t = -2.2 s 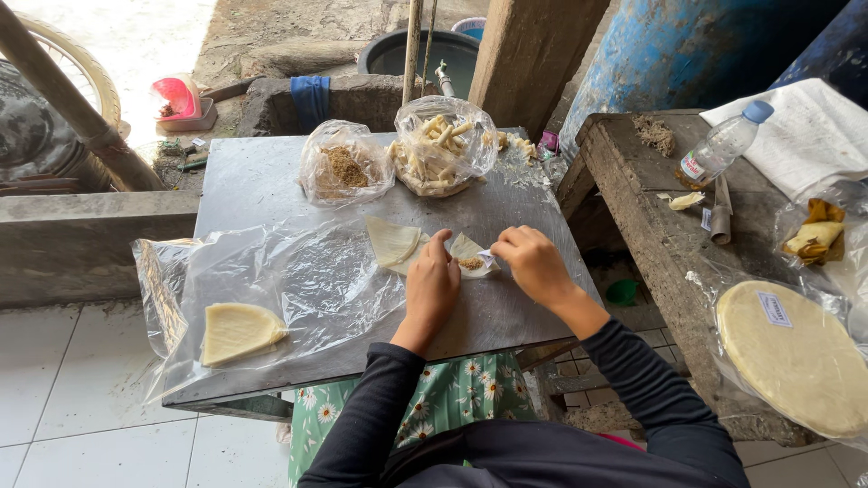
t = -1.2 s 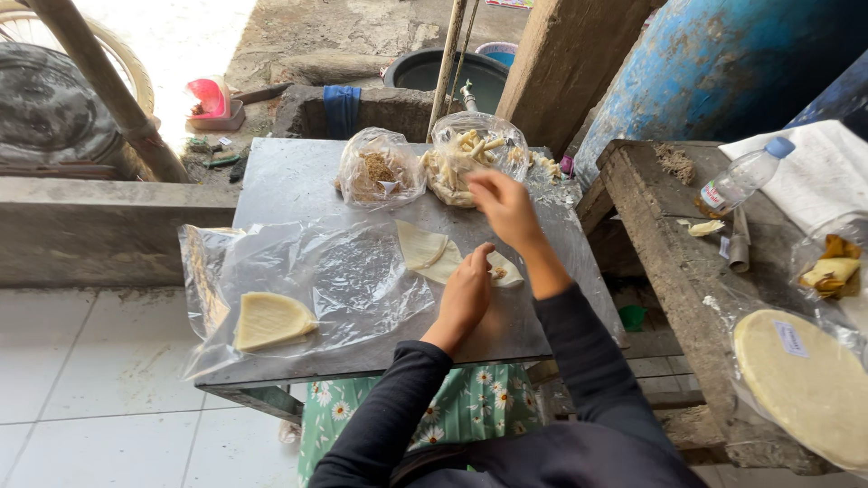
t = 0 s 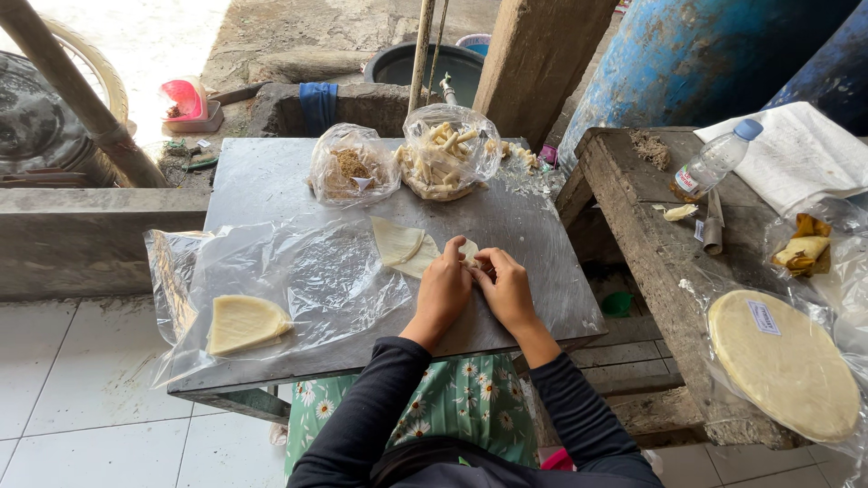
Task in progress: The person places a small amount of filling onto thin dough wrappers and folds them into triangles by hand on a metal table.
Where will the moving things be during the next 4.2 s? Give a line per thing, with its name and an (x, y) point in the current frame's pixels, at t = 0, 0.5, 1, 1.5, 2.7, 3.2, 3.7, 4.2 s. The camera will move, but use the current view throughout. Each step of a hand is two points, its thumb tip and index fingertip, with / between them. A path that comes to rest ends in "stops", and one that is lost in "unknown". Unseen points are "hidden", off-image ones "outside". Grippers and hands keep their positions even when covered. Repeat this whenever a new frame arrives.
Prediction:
left hand: (463, 267)/(461, 240) (470, 274)/(465, 242) (465, 267)/(464, 245) (472, 270)/(464, 242) (469, 263)/(470, 249) (472, 249)/(462, 229) stops

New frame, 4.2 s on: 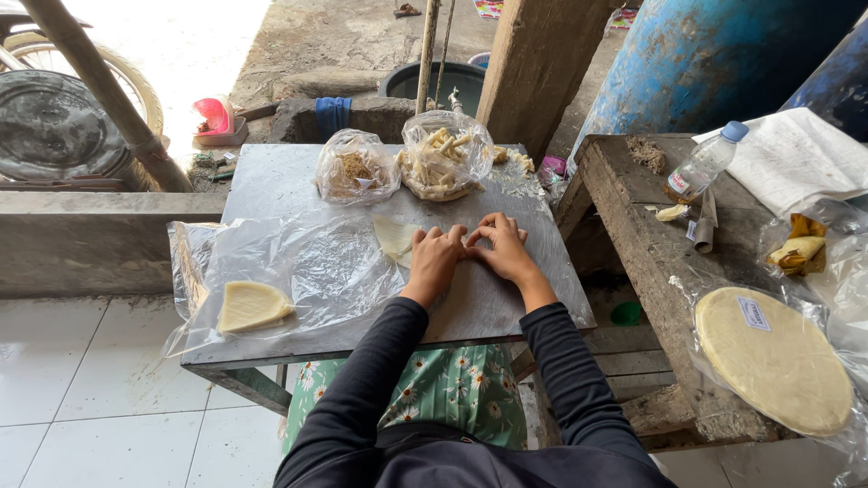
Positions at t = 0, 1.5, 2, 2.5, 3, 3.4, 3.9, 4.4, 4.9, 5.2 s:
thin triangular dough wrapper: (465, 244) (458, 226) (481, 185) hidden hidden hidden hidden hidden hidden hidden
thin triangular dough wrapper: (395, 237) (395, 237) (395, 237) (408, 223) (500, 264) (509, 271) (488, 252) (478, 251) (471, 253) (471, 250)
left hand: (464, 246)/(462, 233) (448, 221)/(444, 212) (391, 219)/(389, 201) (399, 205)/(416, 196) (453, 216)/(471, 204) (501, 265)/(504, 239) (468, 246)/(485, 225) (463, 244)/(466, 231) (455, 248)/(448, 228) (455, 250)/(449, 229)
right hand: (469, 251)/(473, 245) (462, 221)/(464, 217) (488, 184)/(490, 183) (538, 148)/(535, 147) (555, 169)/(557, 168) (537, 175)/(539, 174) (541, 184)/(536, 166) (534, 178)/(524, 171) (499, 233)/(474, 228) (492, 229)/(469, 225)

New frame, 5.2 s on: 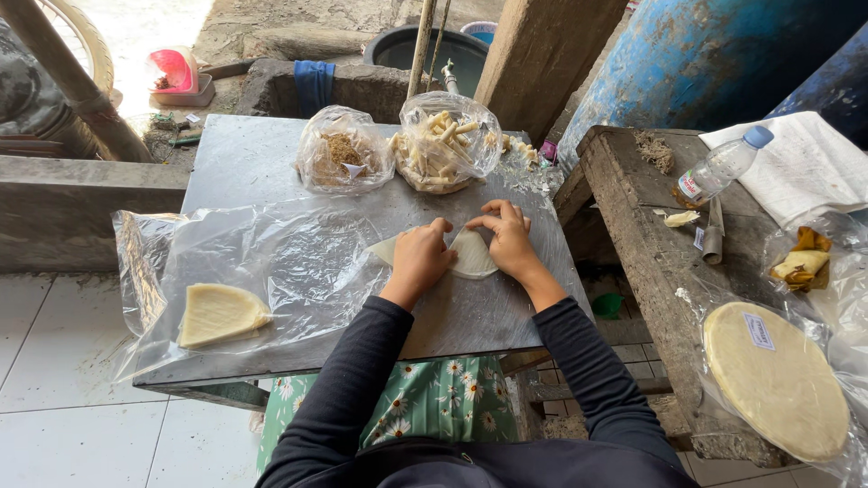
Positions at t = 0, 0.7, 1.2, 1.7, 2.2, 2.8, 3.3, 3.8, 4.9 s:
small pale purple scoop: (353, 169) (353, 169) (353, 169) (353, 169) (353, 169) (353, 169) (353, 169) (354, 175) (356, 206)
right hand: (493, 231)/(469, 226) (488, 231)/(468, 229) (490, 225)/(474, 221) (549, 183)/(533, 160) (547, 179)/(525, 164) (485, 239)/(469, 230) (462, 199)/(450, 186) (371, 172)/(364, 167) (363, 192)/(375, 179)

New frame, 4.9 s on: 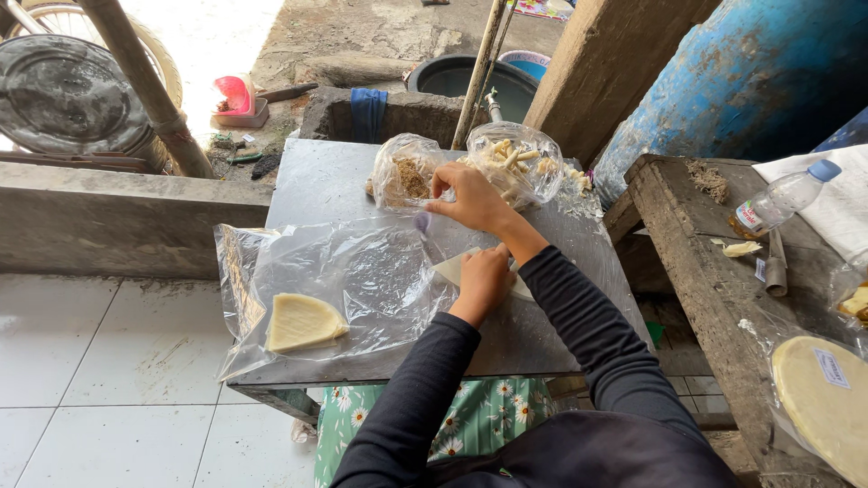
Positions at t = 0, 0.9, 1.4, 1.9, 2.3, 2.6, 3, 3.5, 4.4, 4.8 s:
small pale purple scoop: (422, 221) (423, 190) (424, 175) (417, 190) (429, 178) (458, 183) (539, 258) (537, 271) (417, 178) (420, 186)
right hand: (429, 208)/(440, 195) (433, 242)/(420, 237) (436, 173)/(431, 172) (426, 186)/(424, 179) (432, 182)/(438, 177) (464, 191)/(470, 186) (551, 262)/(552, 258) (554, 275)/(549, 271) (438, 168)/(438, 159) (553, 253)/(555, 246)

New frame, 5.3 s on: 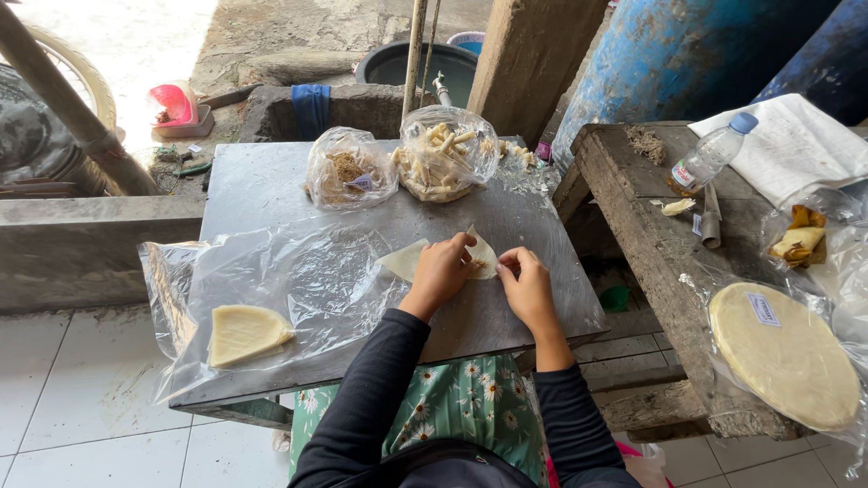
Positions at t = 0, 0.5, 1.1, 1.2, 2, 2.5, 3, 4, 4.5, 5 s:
thin triangular dough wrapper: (480, 258) (477, 252) (478, 248) (477, 252) (471, 244) stops
left hand: (475, 265)/(472, 244) (475, 266)/(472, 239) (472, 272)/(476, 250) (474, 280)/(478, 255) (474, 256)/(464, 237) (474, 265)/(473, 244) (475, 247)/(473, 232) (474, 249)/(474, 235) (467, 238)/(467, 225) (471, 241)/(469, 229)
right hand: (498, 266)/(501, 261) (484, 269)/(479, 262) (482, 275)/(478, 264) (483, 268)/(479, 261) (476, 255)/(483, 248) (486, 263)/(487, 256) (480, 255)/(488, 249) (483, 255)/(487, 250) (481, 241)/(485, 237) (477, 247)/(487, 242)

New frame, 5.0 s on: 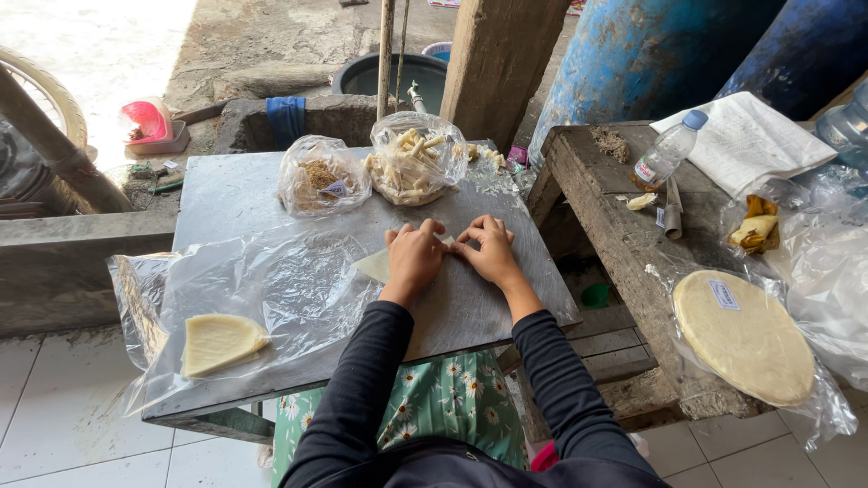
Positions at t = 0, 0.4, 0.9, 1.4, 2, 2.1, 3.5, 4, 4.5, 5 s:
thin triangular dough wrapper: (449, 244) (446, 245) (447, 246) (439, 233) (443, 235) (443, 230) (446, 239) (433, 223) stops
left hand: (443, 243)/(440, 231) (440, 241)/(439, 232) (442, 246)/(432, 229) (429, 236)/(432, 220) (436, 239)/(438, 224) (436, 239)/(438, 224) (441, 240)/(432, 218) (441, 227)/(425, 206) (440, 226)/(419, 201) (443, 227)/(423, 199)
right hand: (450, 249)/(460, 244) (452, 248)/(455, 243) (452, 247)/(457, 244) (440, 221)/(451, 217) (445, 233)/(444, 234) (452, 220)/(448, 220) (451, 244)/(450, 232) (448, 229)/(451, 222) (454, 230)/(439, 215) (462, 232)/(446, 209)

